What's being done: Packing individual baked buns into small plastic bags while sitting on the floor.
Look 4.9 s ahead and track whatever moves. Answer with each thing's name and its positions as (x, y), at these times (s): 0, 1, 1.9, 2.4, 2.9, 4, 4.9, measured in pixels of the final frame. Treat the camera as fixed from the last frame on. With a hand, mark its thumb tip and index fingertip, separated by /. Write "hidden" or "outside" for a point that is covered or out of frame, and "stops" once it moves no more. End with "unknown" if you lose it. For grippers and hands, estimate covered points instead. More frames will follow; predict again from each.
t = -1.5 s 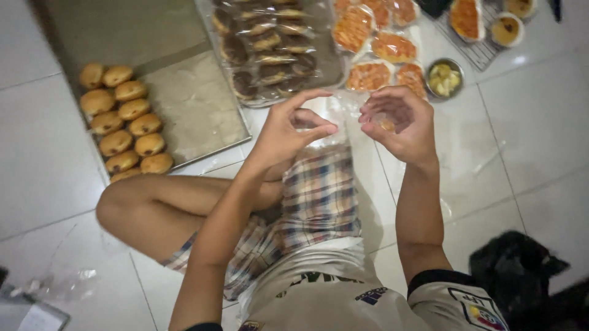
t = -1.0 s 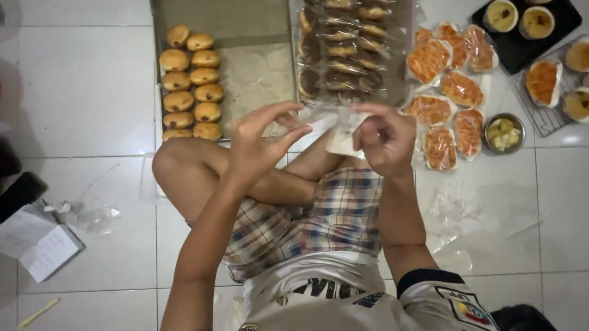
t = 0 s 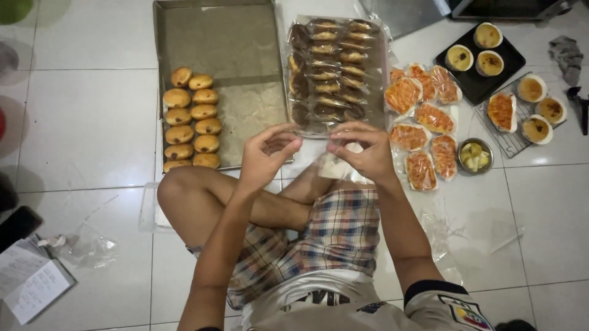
golden baked bun: (201, 82) (201, 82) (201, 82) (201, 82) (201, 82) (200, 72) (263, 49)
small clear plastic bag: (316, 143) (330, 143) (319, 128) (321, 138) (251, 148) (161, 69) (188, 68)
left hand: (301, 146)/(295, 122) (298, 134)/(289, 102) (280, 138)/(287, 128) (256, 144)/(243, 117) (244, 155)/(251, 118) (187, 79)/(159, 53) (222, 92)/(192, 48)
right hand: (326, 149)/(330, 137) (342, 147)/(340, 136) (309, 142)/(298, 137) (293, 143)/(287, 128) (242, 157)/(238, 137) (219, 80)/(207, 65) (276, 59)/(264, 42)

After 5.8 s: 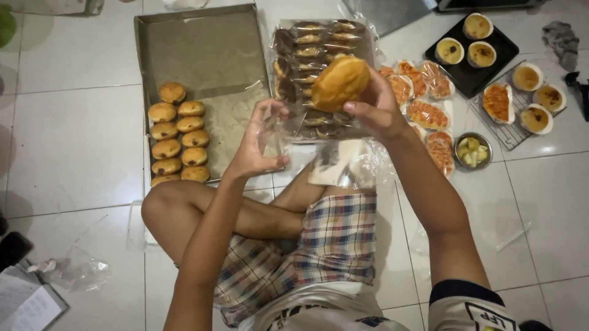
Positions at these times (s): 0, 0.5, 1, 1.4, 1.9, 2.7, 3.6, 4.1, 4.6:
golden baked bun: (341, 84) (355, 96) (348, 110) (336, 128) (354, 170) (361, 134) (357, 129) (350, 134) (349, 131)
small clear plastic bag: (285, 136) (311, 137) (326, 142) (328, 153) (342, 175) (352, 152) (350, 146) (349, 141) (349, 135)
left hand: (291, 156)/(280, 107) (314, 161)/(312, 108) (323, 169)/(324, 103) (327, 178)/(335, 124) (338, 205)/(350, 155) (356, 166)/(349, 136) (327, 136)/(336, 129) (338, 139)/(341, 127) (339, 132)/(338, 115)
right hand: (345, 108)/(337, 67) (354, 120)/(354, 80) (346, 134)/(354, 89) (342, 142)/(336, 112) (358, 182)/(348, 159) (362, 146)/(366, 118) (365, 134)/(372, 112) (372, 124)/(365, 117) (375, 124)/(372, 124)

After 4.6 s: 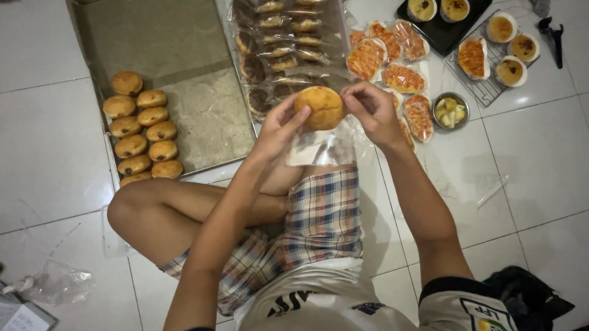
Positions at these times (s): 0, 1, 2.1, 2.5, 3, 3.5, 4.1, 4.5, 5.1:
golden baked bun: (319, 108) (329, 141) (336, 167) (335, 178) (335, 176) (341, 182) stops
small clear plastic bag: (320, 112) (327, 137) (337, 158) (337, 168) (337, 167) (344, 171) (345, 177) stops
left hand: (309, 110)/(306, 91) (324, 166)/(314, 96) (333, 167)/(328, 151) (326, 162)/(326, 156) (319, 159)/(318, 154) (349, 158)/(350, 148) (360, 152)/(360, 148) stops
right hand: (345, 98)/(343, 97) (350, 111)/(350, 112) (352, 151)/(353, 147) (358, 163)/(356, 158) (355, 161)/(361, 154) (357, 154)/(356, 150) (360, 154)/(361, 150) stops

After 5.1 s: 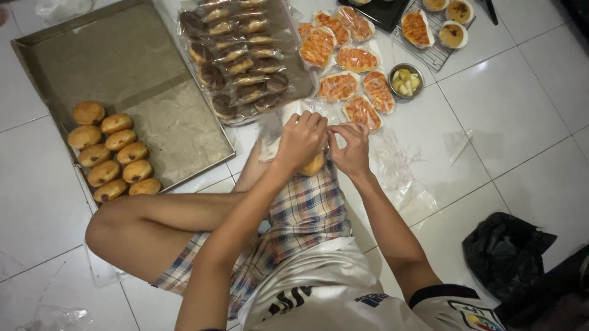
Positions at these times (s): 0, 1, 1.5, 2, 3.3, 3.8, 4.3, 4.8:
golden baked bun: (313, 163) (312, 161) (311, 157) (311, 158) (310, 155) (310, 156) (310, 157) (315, 149)
left hand: (323, 129)/(324, 123) (327, 126)/(323, 124) (267, 117)/(262, 113) (284, 177)/(286, 173) (295, 140)/(297, 136) (286, 145)/(294, 142) (288, 150)/(294, 148) (303, 152)/(313, 149)
right hand: (329, 133)/(327, 130) (330, 132)/(326, 128) (332, 131)/(328, 127) (333, 129)/(330, 123) (327, 139)/(325, 133) (330, 143)/(325, 141) (329, 151)/(327, 147) (335, 158)/(328, 131)

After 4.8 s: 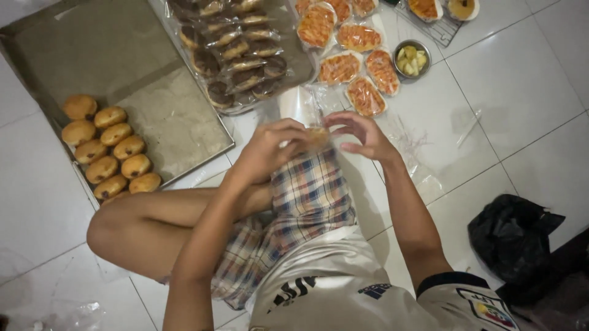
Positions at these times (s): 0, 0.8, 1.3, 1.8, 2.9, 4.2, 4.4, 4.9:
golden baked bun: (316, 139) (309, 52) (305, 66) stops
small clear plastic bag: (316, 137) (309, 51) (305, 65) stops
small clear plastic bag: hidden hidden hidden hidden (313, 108) (345, 80) (339, 80) (320, 74)
left hand: (302, 143)/(313, 140) (278, 86)/(277, 77) (244, 87)/(243, 78) (191, 121)/(186, 112) (308, 128)/(307, 106) (338, 104)/(337, 58) (318, 78)/(329, 58) (336, 99)/(346, 88)
right hand: (337, 147)/(329, 118) (306, 56)/(309, 46) (311, 74)/(295, 60) (303, 42)/(287, 32) (338, 93)/(327, 92) (365, 73)/(362, 58) (367, 70)/(353, 73) (339, 79)/(333, 64)

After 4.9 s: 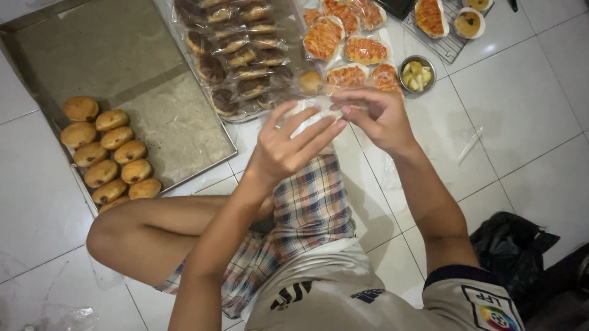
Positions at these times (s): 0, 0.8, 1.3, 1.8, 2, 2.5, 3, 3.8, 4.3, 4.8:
golden baked bun: (112, 120) (112, 120) (112, 120) (112, 120) (112, 120) (112, 120) (112, 120) (108, 120) (124, 111) (214, 85)
small clear plastic bag: (322, 106) (311, 129) (305, 113) (222, 122) (181, 132) (188, 146) (114, 142) (60, 159) (52, 162) (120, 143)
left hand: (338, 135)/(348, 124) (299, 115)/(303, 120) (283, 119)/(280, 105) (195, 162)/(145, 127) (170, 172)/(89, 145) (182, 171)/(167, 130) (139, 173)/(91, 131) (95, 176)/(38, 148) (81, 181)/(23, 152) (145, 172)/(86, 126)
right hand: (341, 109)/(335, 94) (357, 130)/(327, 119) (304, 128)/(295, 125) (205, 145)/(203, 133) (183, 156)/(176, 141) (178, 175)/(170, 155) (138, 136)/(133, 124) (123, 124)/(106, 109) (126, 111)/(125, 100) (225, 91)/(214, 69)

